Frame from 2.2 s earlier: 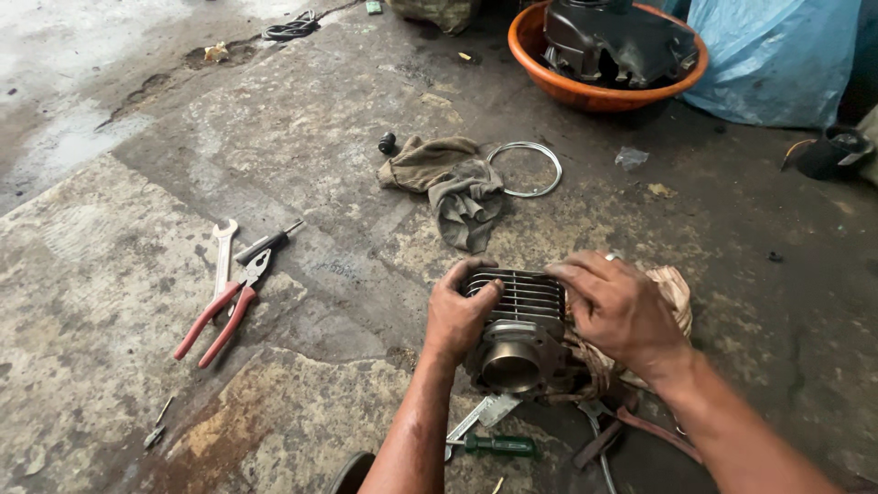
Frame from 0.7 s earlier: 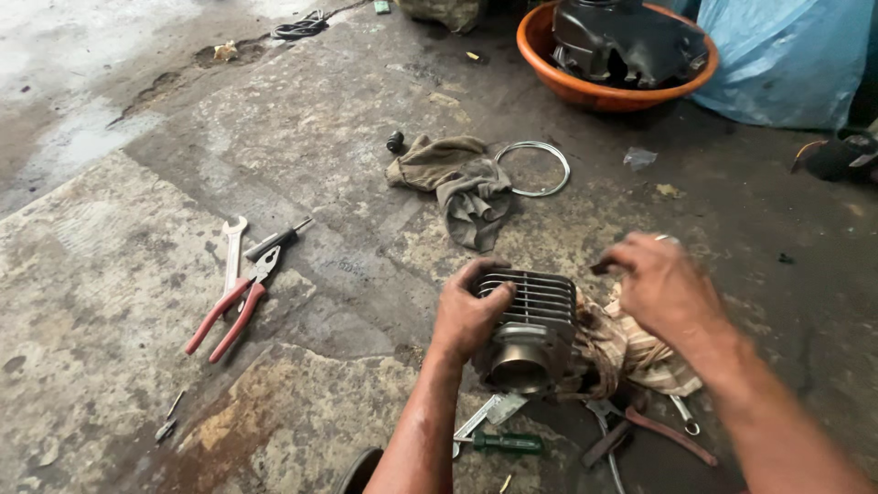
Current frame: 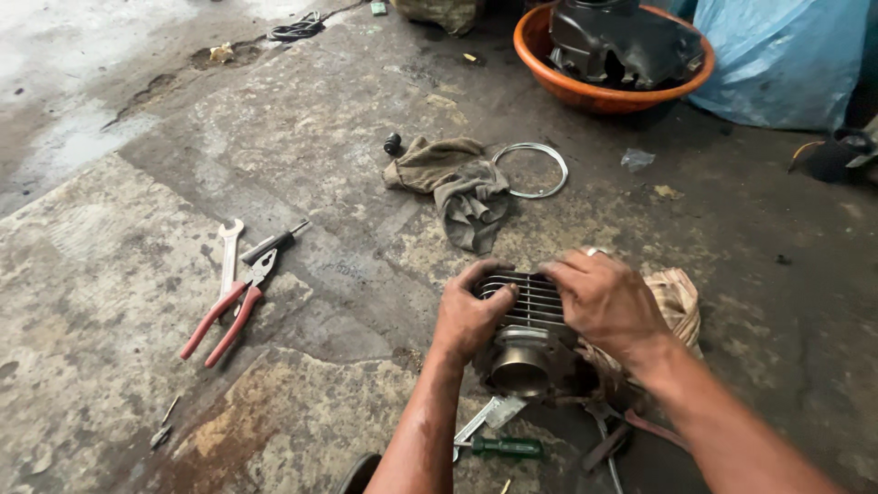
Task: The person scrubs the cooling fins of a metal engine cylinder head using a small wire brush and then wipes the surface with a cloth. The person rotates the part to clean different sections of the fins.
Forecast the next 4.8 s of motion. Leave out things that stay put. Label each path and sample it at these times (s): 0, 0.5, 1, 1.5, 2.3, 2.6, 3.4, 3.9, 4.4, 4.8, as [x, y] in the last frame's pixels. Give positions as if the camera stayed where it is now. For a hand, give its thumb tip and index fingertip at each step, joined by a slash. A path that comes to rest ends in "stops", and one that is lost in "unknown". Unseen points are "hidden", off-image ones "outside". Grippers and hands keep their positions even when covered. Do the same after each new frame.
beige striped cloth: [656, 329] [651, 330] [624, 356] [636, 342] [630, 345] [635, 332] [654, 323] [650, 321] [653, 321] [663, 329]
small metal wire brush: hidden hidden [585, 273] [628, 299] [580, 274] [549, 272] [540, 276] [553, 273] [560, 279] [575, 287]
right hand: [562, 278]/[546, 269] [557, 277]/[550, 269] [590, 275]/[586, 278] [615, 310]/[617, 299] [570, 283]/[575, 274] [541, 286]/[531, 275] [543, 277]/[535, 261] [548, 271]/[538, 252] [583, 288]/[553, 259] [592, 304]/[584, 273]

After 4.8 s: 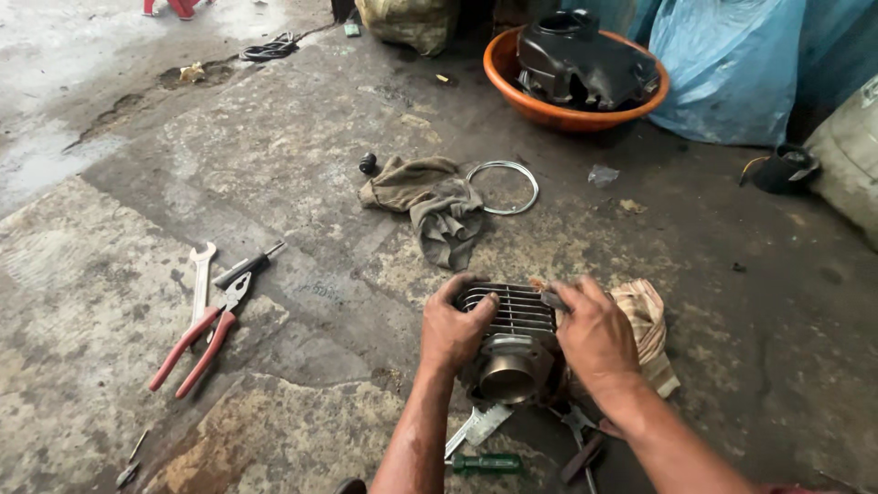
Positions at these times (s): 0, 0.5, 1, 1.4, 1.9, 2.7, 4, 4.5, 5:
beige striped cloth: [637, 336] [648, 336] [638, 337] [616, 336] [634, 337] [637, 328] [635, 336] [612, 365] [612, 346]
small metal wire brush: [553, 299] [590, 292] [574, 303] [586, 332] [543, 297] [559, 304] [557, 314] [587, 285] [576, 295]
left hand: [493, 298]/[484, 283] [484, 295]/[475, 281] [474, 298]/[470, 284] [488, 299]/[482, 281] [499, 303]/[493, 284] [497, 299]/[491, 279] [497, 300]/[490, 282] [496, 299]/[489, 280] [499, 288]/[488, 268]
right hand: [570, 315]/[560, 285] [582, 295]/[572, 280] [559, 308]/[559, 294] [575, 326]/[569, 312] [534, 303]/[531, 291] [545, 310]/[535, 299] [564, 323]/[554, 303] [577, 291]/[568, 278] [622, 315]/[629, 289]

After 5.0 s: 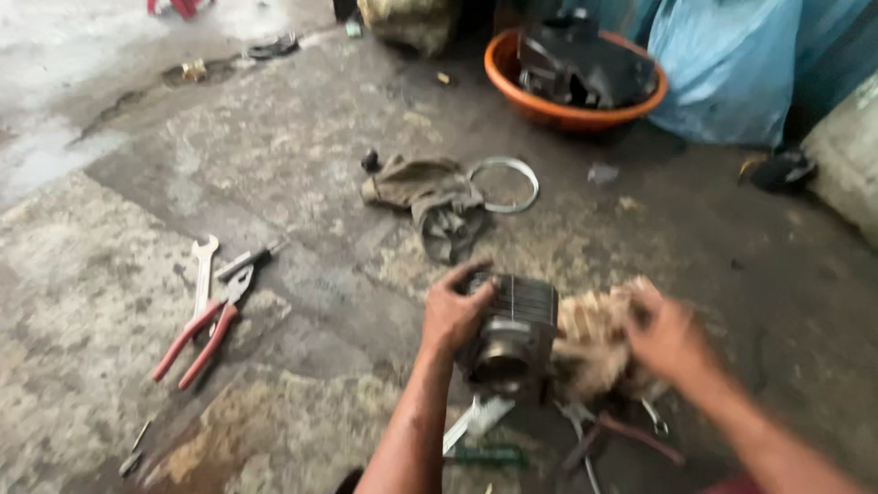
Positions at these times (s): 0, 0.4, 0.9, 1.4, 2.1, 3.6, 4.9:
beige striped cloth: [604, 340] [622, 335] [626, 336] [625, 335] [623, 329] [629, 328] [618, 335]
small metal wire brush: [570, 290] [562, 297] [577, 294] [565, 299] [524, 280] [554, 302] [557, 303]
left hand: [494, 283]/[484, 263] [482, 274]/[472, 271] [451, 274]/[461, 301] [450, 268]/[455, 295] [473, 287]/[479, 274] [475, 284]/[478, 279] [490, 283]/[487, 272]
right hand: [614, 309]/[621, 285] [558, 307]/[552, 295] [563, 297]/[565, 291] [557, 291]/[571, 274] [512, 285]/[512, 277] [533, 297]/[529, 285] [541, 298]/[545, 290]

